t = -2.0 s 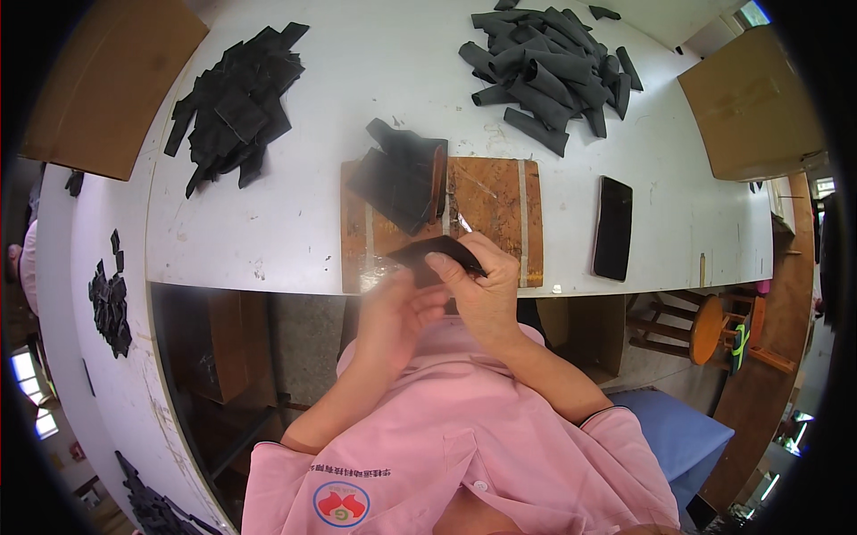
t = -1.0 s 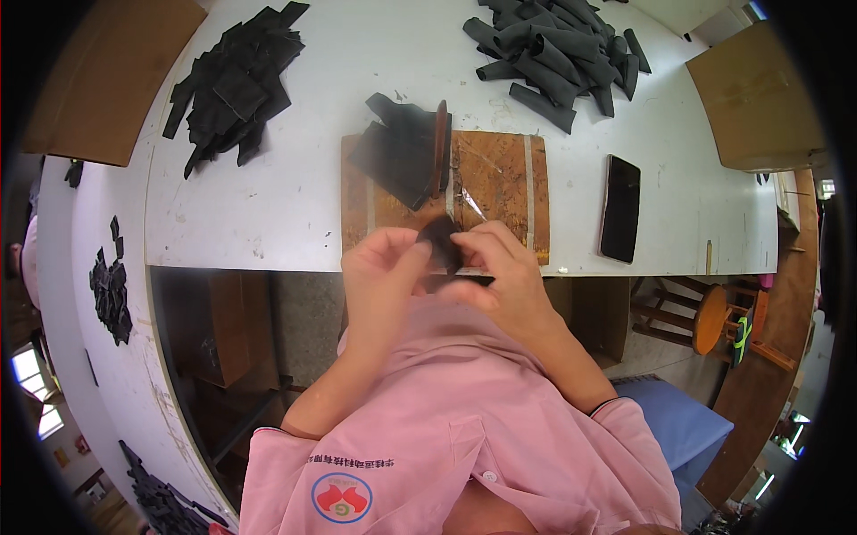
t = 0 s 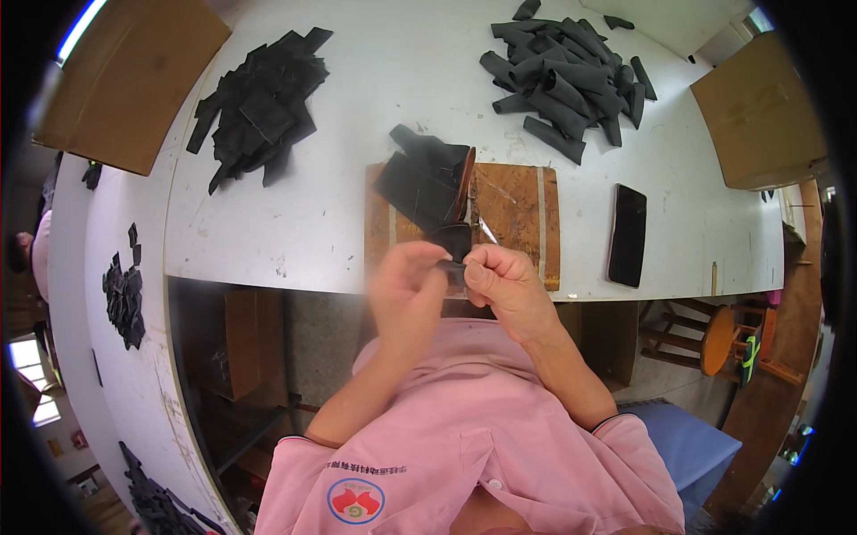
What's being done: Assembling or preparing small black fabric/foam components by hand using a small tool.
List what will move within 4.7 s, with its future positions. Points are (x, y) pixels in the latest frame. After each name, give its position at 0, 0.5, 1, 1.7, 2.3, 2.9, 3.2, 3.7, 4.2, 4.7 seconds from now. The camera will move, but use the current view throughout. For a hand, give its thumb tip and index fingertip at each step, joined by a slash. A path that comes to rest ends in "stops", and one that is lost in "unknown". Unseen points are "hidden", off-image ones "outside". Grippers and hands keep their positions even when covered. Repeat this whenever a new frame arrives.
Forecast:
black fabric sleeve: (453, 254) (475, 258) (447, 251) (446, 192) (453, 188) (450, 186) (468, 180) (470, 186) (431, 177) hidden
left hand: (435, 270)/(435, 250) (457, 261)/(461, 242) (416, 211)/(475, 154) (414, 200)/(441, 174) (441, 181)/(440, 138) (459, 178)/(455, 169) (500, 185)/(491, 176) (489, 184)/(491, 164) (408, 151)/(421, 136) (401, 140)/(395, 133)
right hand: (468, 267)/(470, 281) (489, 255)/(493, 256) (482, 153)/(489, 190) (463, 172)/(464, 200) (471, 186)/(476, 189) (458, 212)/(481, 210) (463, 212)/(471, 209) (460, 217)/(475, 217) (453, 213)/(482, 213) (533, 210)/(509, 235)

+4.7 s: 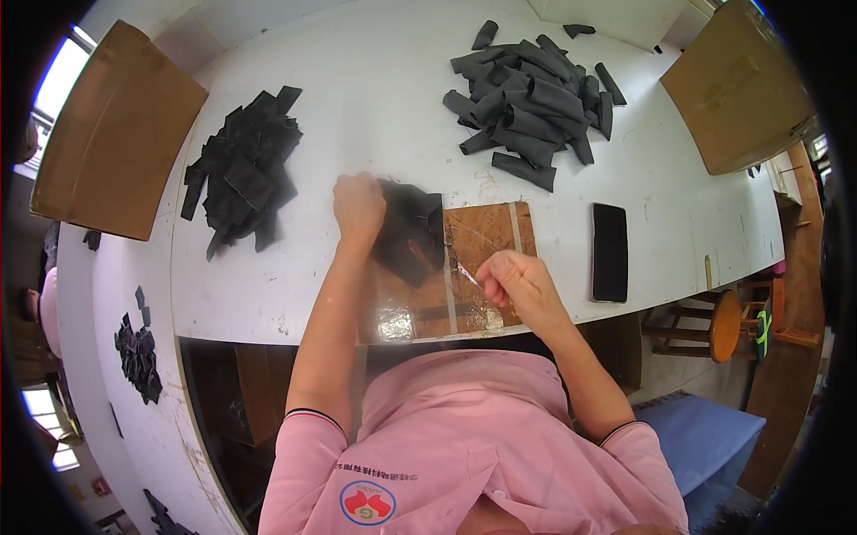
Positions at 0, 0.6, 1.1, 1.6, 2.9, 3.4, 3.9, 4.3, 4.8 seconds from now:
black fabric sleeve: (392, 201) (360, 253) (441, 306) (442, 322) (409, 277) (429, 296) (441, 313) (431, 308) (439, 322)
left hand: (377, 192)/(370, 186) (337, 270)/(325, 258) (414, 334)/(399, 308) (420, 323)/(422, 324) (400, 295)/(388, 272) (423, 310)/(412, 295) (439, 333)/(429, 301) (412, 311)/(407, 295) (421, 313)/(412, 302)
right hand: (501, 253)/(484, 278) (417, 332)/(421, 325) (428, 313)/(431, 311) (464, 320)/(457, 308) (422, 305)/(426, 305) (441, 315)/(447, 304) (454, 310)/(450, 296) (445, 311)/(443, 319) (450, 315)/(459, 313)

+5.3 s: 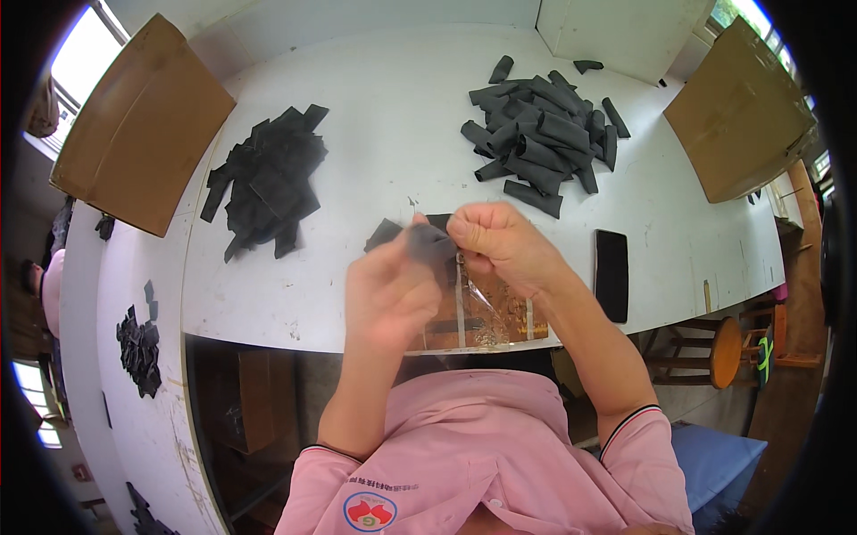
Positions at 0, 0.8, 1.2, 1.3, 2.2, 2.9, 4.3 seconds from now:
black fabric sleeve: (430, 249) (444, 261) (430, 259) (437, 247) (459, 254) (410, 258) (506, 204)
black fabric sleeve: (384, 238) (384, 238) (384, 238) (384, 238) (384, 238) hidden (418, 293)
left hand: (391, 240)/(410, 224) (427, 259)/(432, 237) (443, 267)/(444, 246) (470, 256)/(470, 258) (454, 248)/(449, 242) (361, 244)/(377, 237) (367, 325)/(359, 306)
right hand: (454, 227)/(463, 252) (447, 244)/(454, 246) (441, 279)/(460, 274) (443, 275)/(454, 268) (440, 281)/(446, 273) (434, 285)/(459, 279) (420, 300)/(418, 307)

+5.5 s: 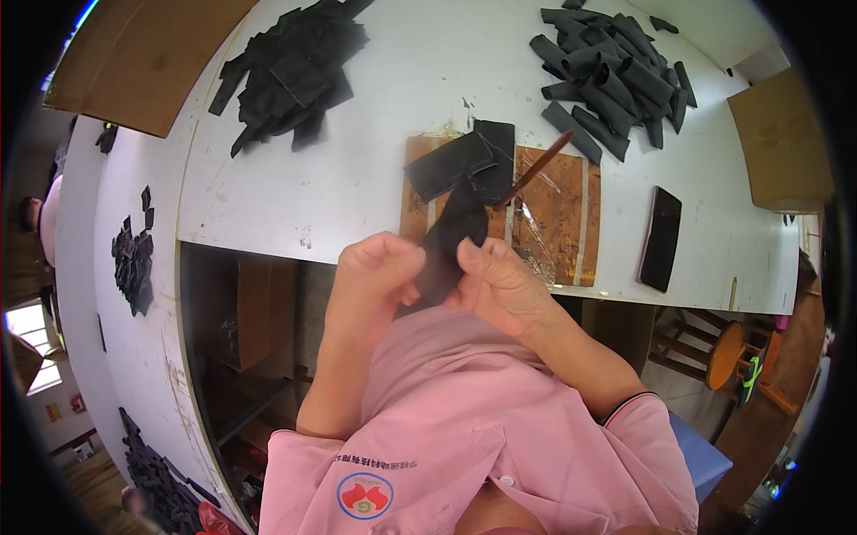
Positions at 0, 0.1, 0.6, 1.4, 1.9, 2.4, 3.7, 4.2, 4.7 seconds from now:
black fabric sleeve: (451, 245) (477, 243) (547, 232) (508, 227) (501, 228) (503, 229) (499, 172) (505, 178) (506, 174)
left hand: (410, 252)/(410, 257) (446, 258)/(438, 263) (483, 274)/(488, 255) (477, 256)/(472, 249) (477, 248)/(470, 238) (466, 249)/(470, 220) (472, 160)/(496, 143) (495, 172)/(479, 143) (517, 184)/(512, 159)
right hand: (470, 240)/(442, 250) (473, 251)/(465, 255) (538, 239)/(528, 243) (508, 263)/(514, 265) (511, 254)/(513, 242) (502, 265)/(499, 276) (537, 155)/(540, 182) (520, 151)/(515, 177) (518, 199)/(537, 191)

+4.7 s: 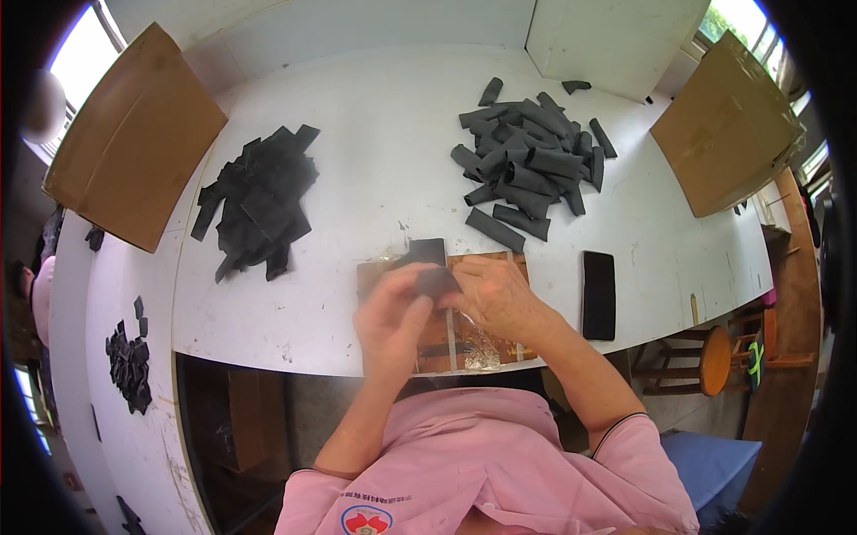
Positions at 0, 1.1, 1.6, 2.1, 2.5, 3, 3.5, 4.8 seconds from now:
black fabric sleeve: (435, 282) (452, 286) (417, 288) (408, 217) (403, 174) stops
black fabric sleeve: hidden hidden hidden (404, 275) (424, 324) (474, 325) (468, 312) (420, 320)
left hand: (429, 297)/(424, 278) (436, 282)/(441, 264) (383, 272)/(397, 270) (384, 285)/(373, 277) (416, 330)/(402, 308) (432, 376)/(426, 351) (431, 364)/(430, 355) (411, 350)/(408, 351)
right hand: (441, 304)/(457, 293) (437, 299)/(452, 292) (428, 310)/(451, 305) (477, 265)/(472, 271) (423, 365)/(418, 360) (460, 342)/(454, 338) (449, 339)/(446, 338) (421, 356)/(431, 348)

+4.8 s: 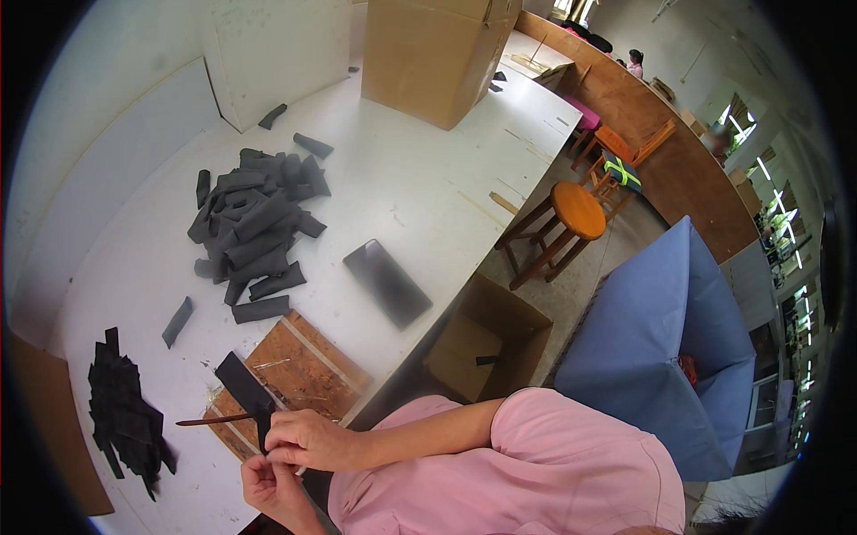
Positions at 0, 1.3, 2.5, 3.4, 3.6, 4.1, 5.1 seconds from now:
black fabric sleeve: (266, 428) (282, 490) (230, 418) (209, 413) (231, 396) (213, 425) hidden
black fabric sleeve: (244, 384) (244, 384) (244, 384) (244, 384) (244, 384) (244, 384) (261, 455)
left hand: (275, 458)/(273, 460) (267, 504)/(268, 463) (219, 428)/(205, 408) (219, 415)/(215, 407) (241, 398)/(235, 397) (181, 443)/(184, 432) (254, 457)/(231, 438)
right hand: (276, 461)/(278, 449) (268, 460)/(277, 465) (213, 409)/(233, 412) (241, 420)/(246, 403) (248, 416)/(252, 407) (238, 435)/(250, 412) (288, 459)/(286, 435)

